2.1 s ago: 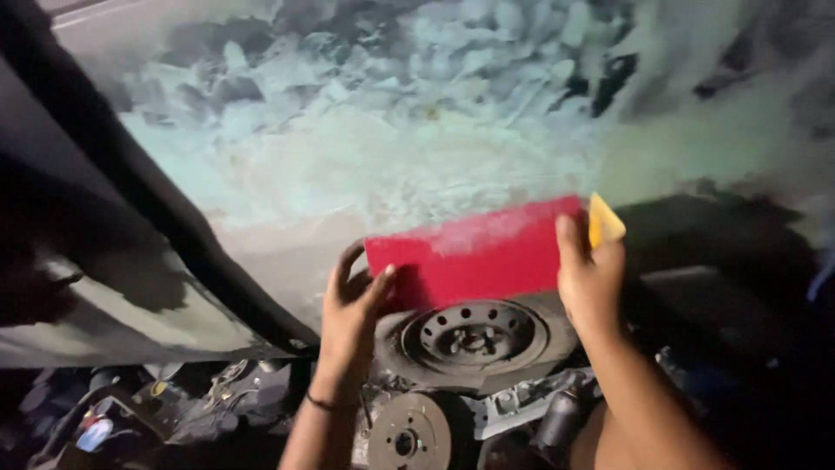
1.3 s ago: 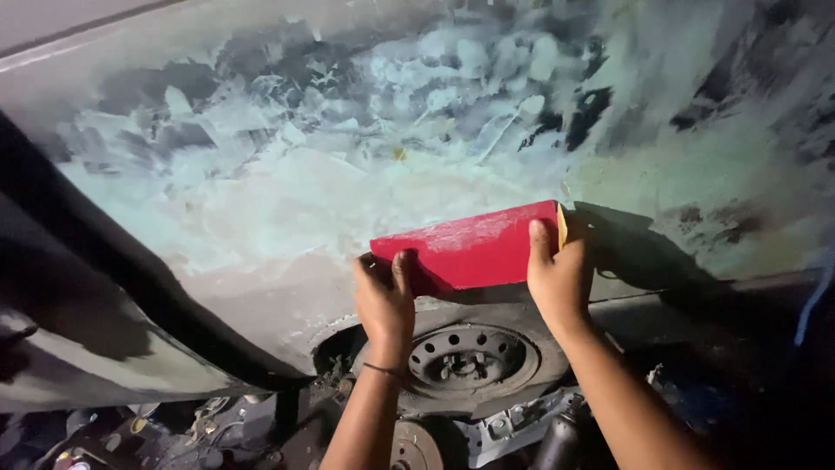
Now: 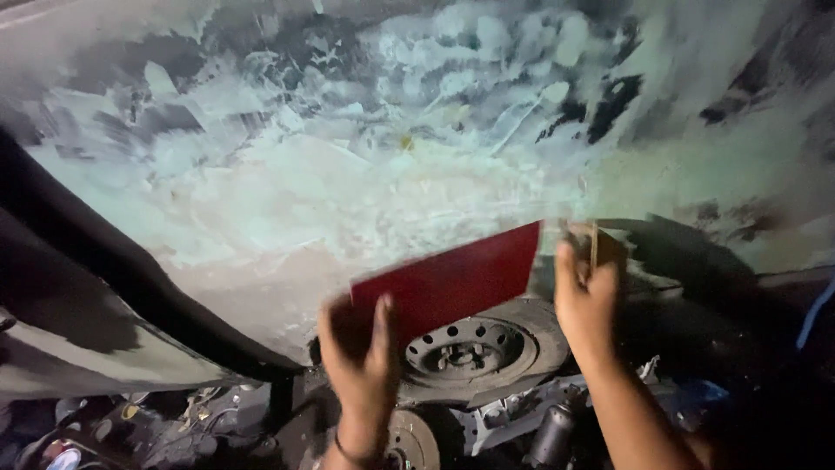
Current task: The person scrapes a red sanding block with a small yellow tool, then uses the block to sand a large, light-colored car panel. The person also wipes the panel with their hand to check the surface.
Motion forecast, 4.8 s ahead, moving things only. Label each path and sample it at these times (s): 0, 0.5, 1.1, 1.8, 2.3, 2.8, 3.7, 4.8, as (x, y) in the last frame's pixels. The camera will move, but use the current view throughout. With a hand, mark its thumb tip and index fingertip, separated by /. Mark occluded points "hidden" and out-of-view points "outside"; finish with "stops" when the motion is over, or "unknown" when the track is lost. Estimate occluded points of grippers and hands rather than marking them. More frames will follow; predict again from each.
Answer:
red rectangular sanding block: (444, 285) (486, 360) outside outside outside (502, 404) (487, 268) (485, 265)
small yellow scraper: (594, 245) (613, 351) outside outside outside (599, 399) (592, 237) (603, 230)
left hand: (391, 309)/(381, 306) outside/(580, 446) outside outside unknown

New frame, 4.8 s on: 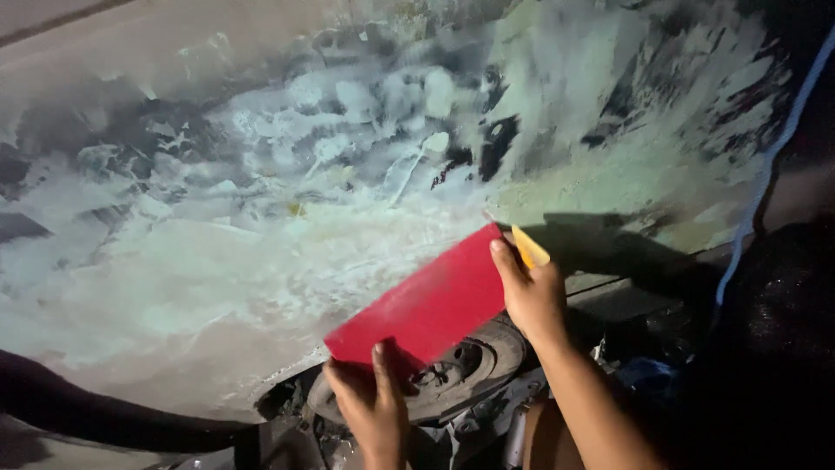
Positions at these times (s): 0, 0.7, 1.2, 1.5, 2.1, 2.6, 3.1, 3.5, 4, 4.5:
left hand: (379, 350)/(354, 349) (376, 342)/(351, 340) (376, 347)/(349, 343) (377, 344)/(352, 342) (379, 344)/(354, 340) (369, 335)/(346, 338) (377, 334)/(357, 339) (366, 333)/(343, 333) stops
right hand: (497, 244)/(502, 273) (502, 244)/(495, 245) (501, 244)/(495, 244) (500, 244)/(495, 247) (502, 240)/(494, 247) (500, 236)/(492, 244) (505, 238)/(497, 240) (501, 240)/(499, 256) (504, 240)/(501, 234) (507, 245)/(508, 245)

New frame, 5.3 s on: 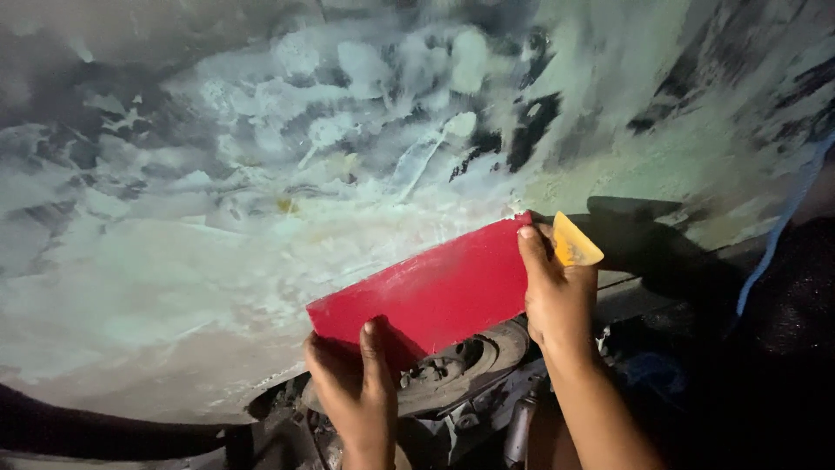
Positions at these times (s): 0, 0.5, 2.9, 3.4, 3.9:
red rectangular sanding block: (423, 291) (425, 289) (380, 459) outside (401, 469)
small yellow scraper: (573, 243) (575, 242) (519, 362) (504, 400) (532, 413)
left hand: (371, 328)/(351, 338) (369, 328)/(342, 320) unknown
right hand: (529, 232)/(522, 232) (531, 231)/(525, 236) (485, 360)/(481, 350) (485, 408)/(483, 391) (500, 417)/(491, 395)

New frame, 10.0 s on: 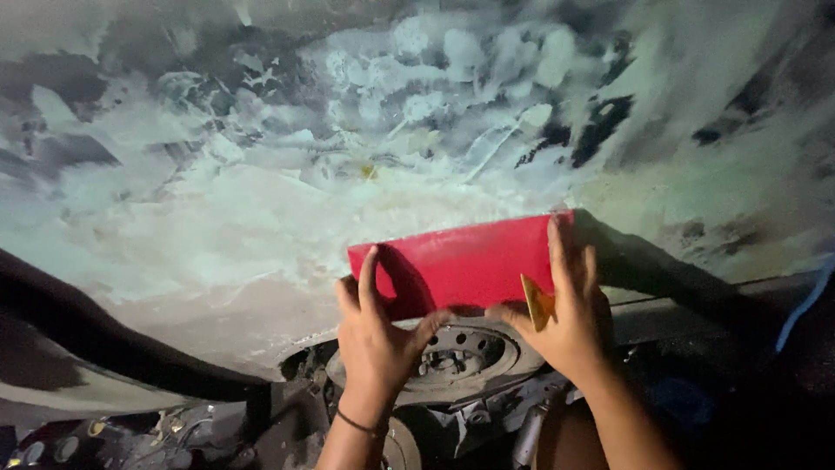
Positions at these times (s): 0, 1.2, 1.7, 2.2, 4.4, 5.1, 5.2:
red rectangular sanding block: (461, 265) (461, 270) (464, 271) (466, 270) (439, 398) (361, 254) (354, 247)
small yellow scraper: (536, 303) (525, 312) (523, 308) (527, 305) (550, 378) (468, 249) (456, 248)
left hand: (452, 319)/(366, 251) (395, 305)/(419, 265) (408, 300)/(421, 268) (409, 293)/(423, 268) (380, 444)/(356, 382) (265, 261)/(232, 255) (265, 254)/(211, 237)
right hand: (488, 318)/(556, 226) (545, 273)/(532, 248) (547, 272)/(531, 248) (557, 265)/(533, 242) (527, 369)/(527, 355) (440, 228)/(445, 204) (433, 223)/(435, 198)

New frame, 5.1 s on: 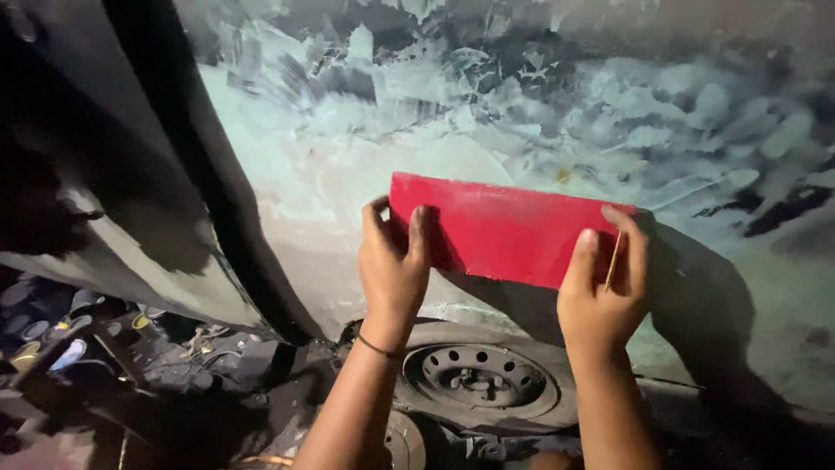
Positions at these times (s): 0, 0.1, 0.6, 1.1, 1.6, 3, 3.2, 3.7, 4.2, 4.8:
red rectangular sanding block: (509, 234) (508, 225) (490, 278) (497, 251) (514, 210) (451, 262) (446, 283) (459, 183) (441, 271) (460, 187)
small yellow scraper: (613, 261) (603, 256) (576, 307) (592, 284) (635, 235) (533, 292) (530, 302) (557, 208) (511, 300) (562, 211)
left hand: (424, 210)/(389, 197) (429, 204)/(387, 175) (420, 260)/(408, 230) (424, 235)/(410, 205) (424, 192)/(409, 157) (382, 245)/(369, 218) (382, 263)/(368, 235) (379, 167)/(359, 131) (376, 256)/(363, 230) (382, 174)/(352, 135)
right hand: (592, 234)/(605, 215) (589, 227)/(599, 206) (560, 277)/(563, 265) (571, 254)/(573, 245) (604, 211)/(604, 201) (508, 259)/(519, 254) (501, 276)/(511, 269) (533, 184)/(542, 175) (497, 272)/(502, 270) (532, 182)/(540, 175)

